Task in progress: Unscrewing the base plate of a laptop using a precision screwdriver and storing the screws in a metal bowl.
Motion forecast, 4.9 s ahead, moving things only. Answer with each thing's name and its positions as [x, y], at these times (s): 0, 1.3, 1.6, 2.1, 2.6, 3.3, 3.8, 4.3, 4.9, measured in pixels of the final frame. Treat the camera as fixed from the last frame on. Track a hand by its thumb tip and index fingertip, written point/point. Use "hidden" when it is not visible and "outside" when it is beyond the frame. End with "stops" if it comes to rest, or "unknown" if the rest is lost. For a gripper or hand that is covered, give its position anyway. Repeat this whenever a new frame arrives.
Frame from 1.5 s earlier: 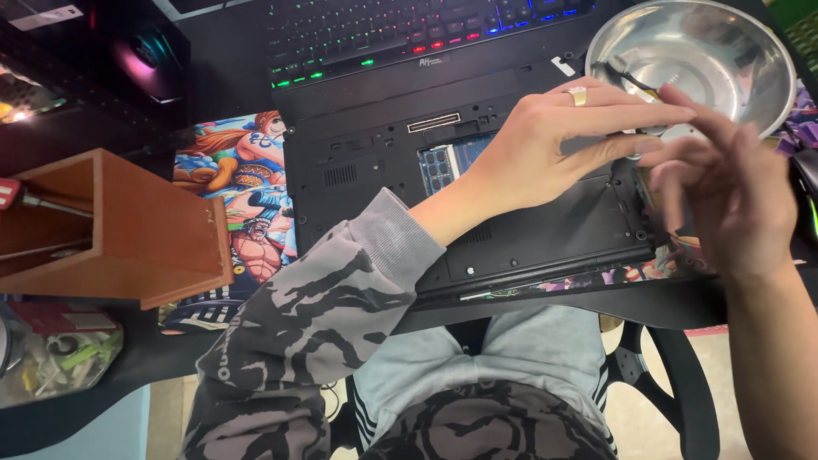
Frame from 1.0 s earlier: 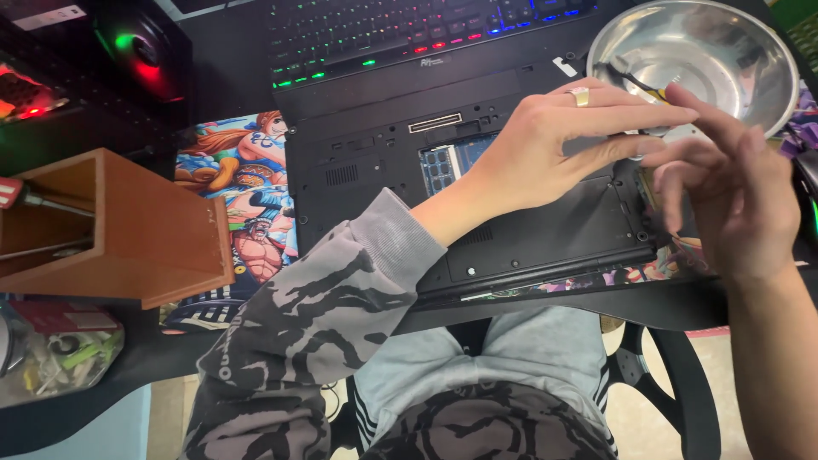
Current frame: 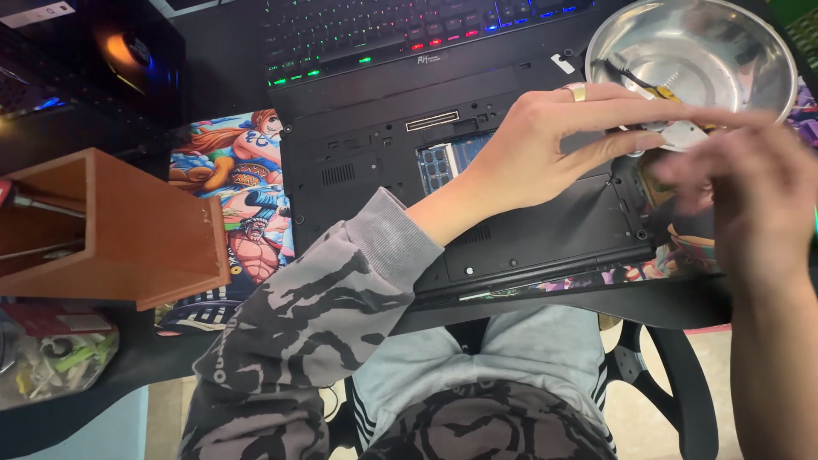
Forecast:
grey precision screwdriver: [635, 149] [649, 206] stops
left hand: [651, 143]/[685, 112] [671, 182]/[712, 167] [670, 184]/[715, 165] [675, 190]/[719, 173] [676, 189]/[719, 172] [670, 186]/[717, 170] [674, 194]/[717, 172] stops
right hand: [723, 132]/[692, 118] [648, 220]/[647, 219] [655, 214]/[642, 218] [658, 213]/[653, 221] [643, 219]/[656, 204] [656, 215]/[644, 197] [673, 207]/[651, 196] [657, 213]/[638, 207] [631, 217]/[649, 211]

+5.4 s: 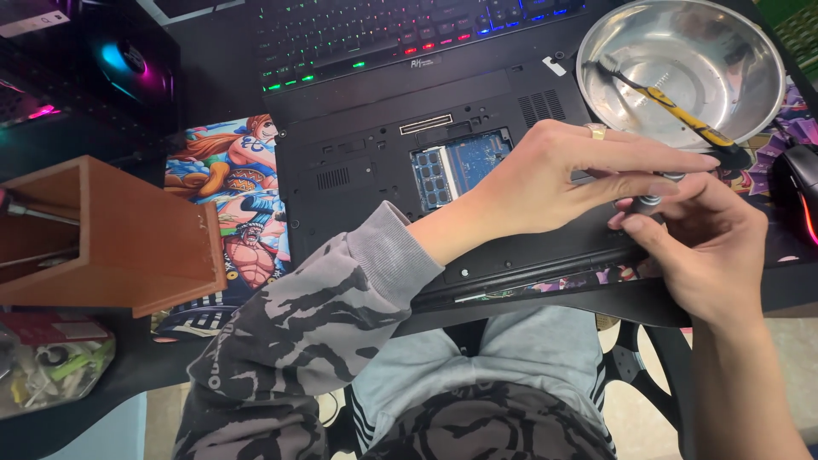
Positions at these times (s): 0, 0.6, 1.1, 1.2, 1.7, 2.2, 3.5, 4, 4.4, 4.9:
right hand: [626, 218]/[663, 214] [656, 205]/[628, 222] [631, 214]/[650, 212] [638, 208]/[633, 198] [647, 208]/[623, 197] [647, 208]/[624, 198] [659, 204]/[620, 192] [650, 206]/[632, 218] [648, 206]/[644, 186] [634, 215]/[656, 208]

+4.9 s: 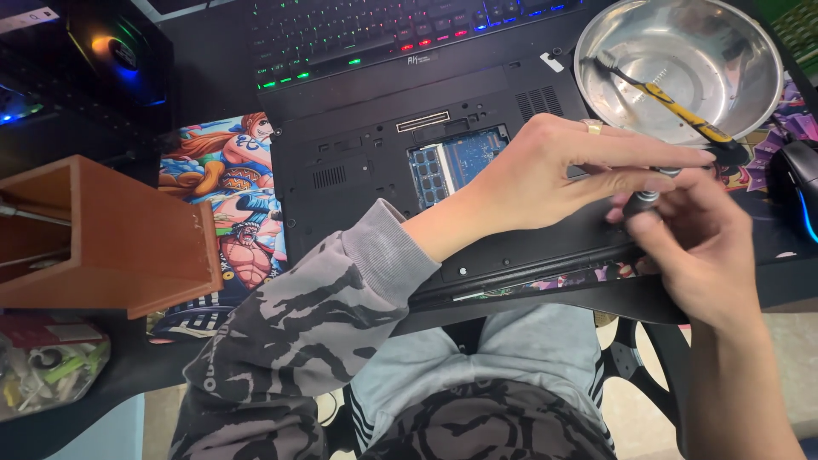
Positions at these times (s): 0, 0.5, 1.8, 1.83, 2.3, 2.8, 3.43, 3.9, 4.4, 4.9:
right hand: [633, 213]/[655, 206] [648, 207]/[628, 220] [654, 195]/[613, 226] [646, 201]/[626, 220] [628, 213]/[653, 215] [656, 197]/[616, 218] [650, 204]/[621, 207] [650, 200]/[620, 208] [630, 217]/[631, 202] [639, 207]/[646, 218]

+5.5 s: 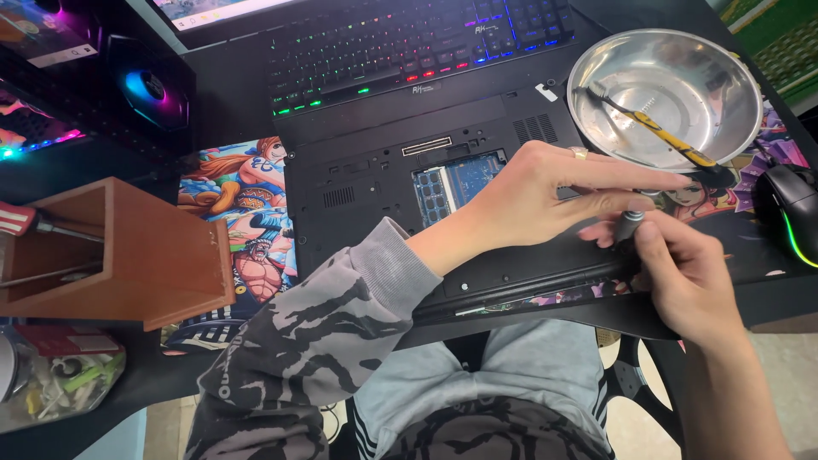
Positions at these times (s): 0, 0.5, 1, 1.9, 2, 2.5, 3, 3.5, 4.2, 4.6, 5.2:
grey precision screwdriver: [629, 222] [630, 222] [629, 223] [631, 222] [630, 224] [631, 222] [613, 218] [514, 251] [516, 253] stops
left hand: [639, 203]/[678, 187] [640, 208]/[675, 187] [642, 209]/[680, 186] [642, 210]/[677, 190] [641, 208]/[680, 188] [641, 207]/[678, 188] [630, 191]/[664, 176] [520, 248]/[543, 212] [523, 250]/[542, 218] [518, 249]/[538, 226] [519, 248]/[540, 228]
right hand: [641, 220]/[597, 242] [616, 236]/[648, 232] [648, 220]/[613, 245] [618, 233]/[648, 233] [645, 220]/[607, 211] [625, 229]/[639, 230] [591, 234]/[609, 227] [504, 273]/[512, 268] [509, 270]/[523, 260] [507, 270]/[516, 259] [509, 272]/[510, 249]

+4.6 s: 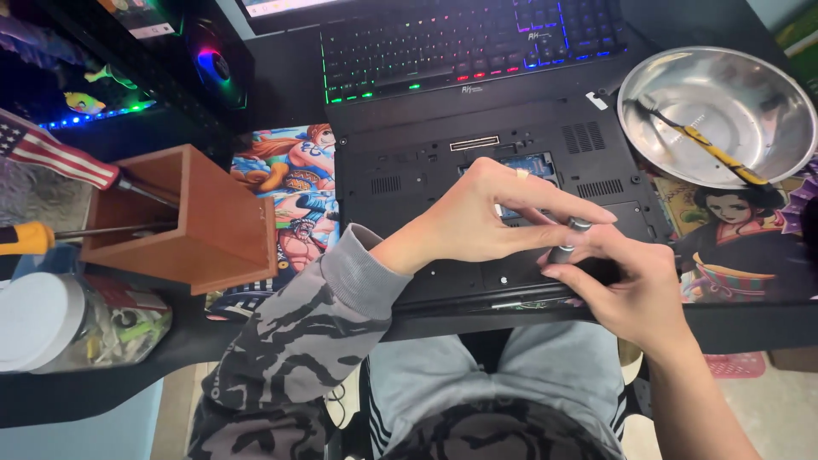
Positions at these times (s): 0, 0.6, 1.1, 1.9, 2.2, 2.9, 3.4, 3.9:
right hand: [552, 266]/[562, 256] [553, 268]/[558, 246] [550, 268]/[562, 264] [546, 267]/[561, 265] [568, 261]/[566, 253] [592, 246]/[579, 229] [585, 253]/[577, 218] [579, 253]/[584, 222]

